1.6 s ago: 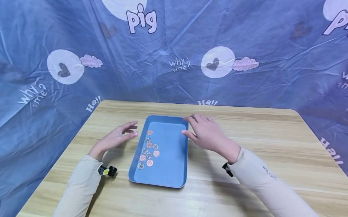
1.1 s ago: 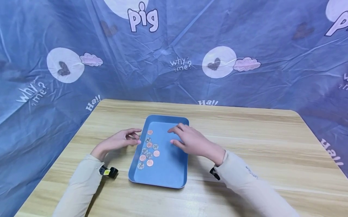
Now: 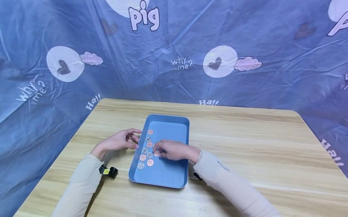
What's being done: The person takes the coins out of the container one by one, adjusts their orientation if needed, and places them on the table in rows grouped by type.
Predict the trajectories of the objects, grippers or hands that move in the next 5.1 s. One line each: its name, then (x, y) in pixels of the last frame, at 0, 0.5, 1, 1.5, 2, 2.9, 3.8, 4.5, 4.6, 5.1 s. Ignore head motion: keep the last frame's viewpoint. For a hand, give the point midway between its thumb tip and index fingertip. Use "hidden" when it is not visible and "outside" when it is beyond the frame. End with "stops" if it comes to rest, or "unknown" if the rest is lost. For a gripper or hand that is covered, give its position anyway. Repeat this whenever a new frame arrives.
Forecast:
copper coin: (157, 154) (157, 154) (157, 154) (157, 154) (159, 157) (160, 166) (163, 161) (166, 153) (168, 150) (188, 136)
right hand: (159, 156) (160, 154) (159, 155) (160, 155) (162, 156) (163, 168) (166, 163) (169, 155) (171, 151) (191, 137)

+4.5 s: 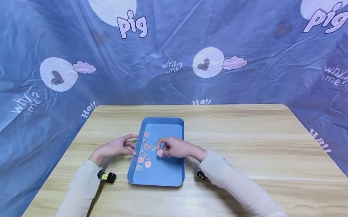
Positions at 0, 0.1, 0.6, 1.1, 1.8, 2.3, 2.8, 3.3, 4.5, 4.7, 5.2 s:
copper coin: (160, 153) (162, 150) (181, 135) (196, 130) (201, 131) (201, 132) stops
right hand: (163, 155) (166, 151) (184, 136) (199, 131) (205, 132) (204, 134) (205, 135) (204, 131) (158, 153) (153, 160) (151, 167)

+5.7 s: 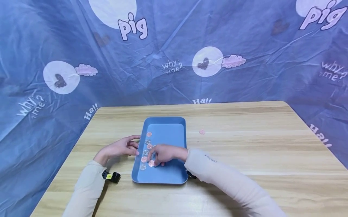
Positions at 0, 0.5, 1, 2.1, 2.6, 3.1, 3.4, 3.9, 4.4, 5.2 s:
copper coin: (151, 163) (151, 164) (152, 165) (154, 165) (154, 155) (161, 150) (169, 138) (194, 117) (206, 116) (206, 124)
right hand: (153, 166) (154, 167) (155, 167) (156, 168) (157, 157) (164, 150) (172, 138) (198, 117) (211, 117) (210, 124)

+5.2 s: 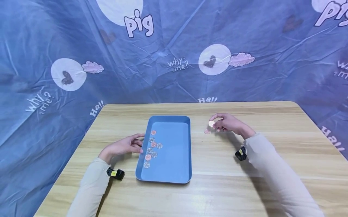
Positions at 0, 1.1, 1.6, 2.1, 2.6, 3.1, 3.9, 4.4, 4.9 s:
copper coin: (212, 124) (216, 129) stops
right hand: (216, 124) (219, 131) (220, 133) (220, 132) (223, 128) (218, 125) (195, 135) (179, 138) (169, 141)

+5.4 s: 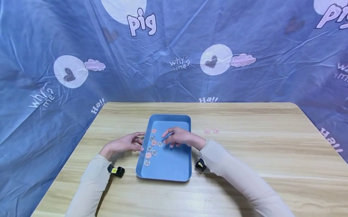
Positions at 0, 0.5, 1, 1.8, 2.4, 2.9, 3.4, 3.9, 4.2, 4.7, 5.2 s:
silver coin: (160, 144) (160, 144) (160, 144) (160, 145) (161, 145) (162, 144) (163, 146) (161, 143) (159, 144) (164, 141) (174, 136)
right hand: (166, 141) (162, 144) (162, 147) (163, 147) (164, 148) (165, 147) (165, 148) (163, 145) (162, 145) (166, 141) (177, 136)

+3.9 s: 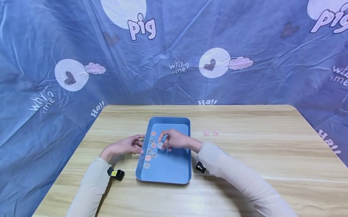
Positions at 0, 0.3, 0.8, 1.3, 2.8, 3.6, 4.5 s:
silver coin: (160, 145) (159, 146) (164, 142) (174, 138) (207, 140) (209, 144) (208, 144)
right hand: (163, 147) (161, 147) (166, 143) (177, 138) (211, 142) (213, 146) (212, 146)

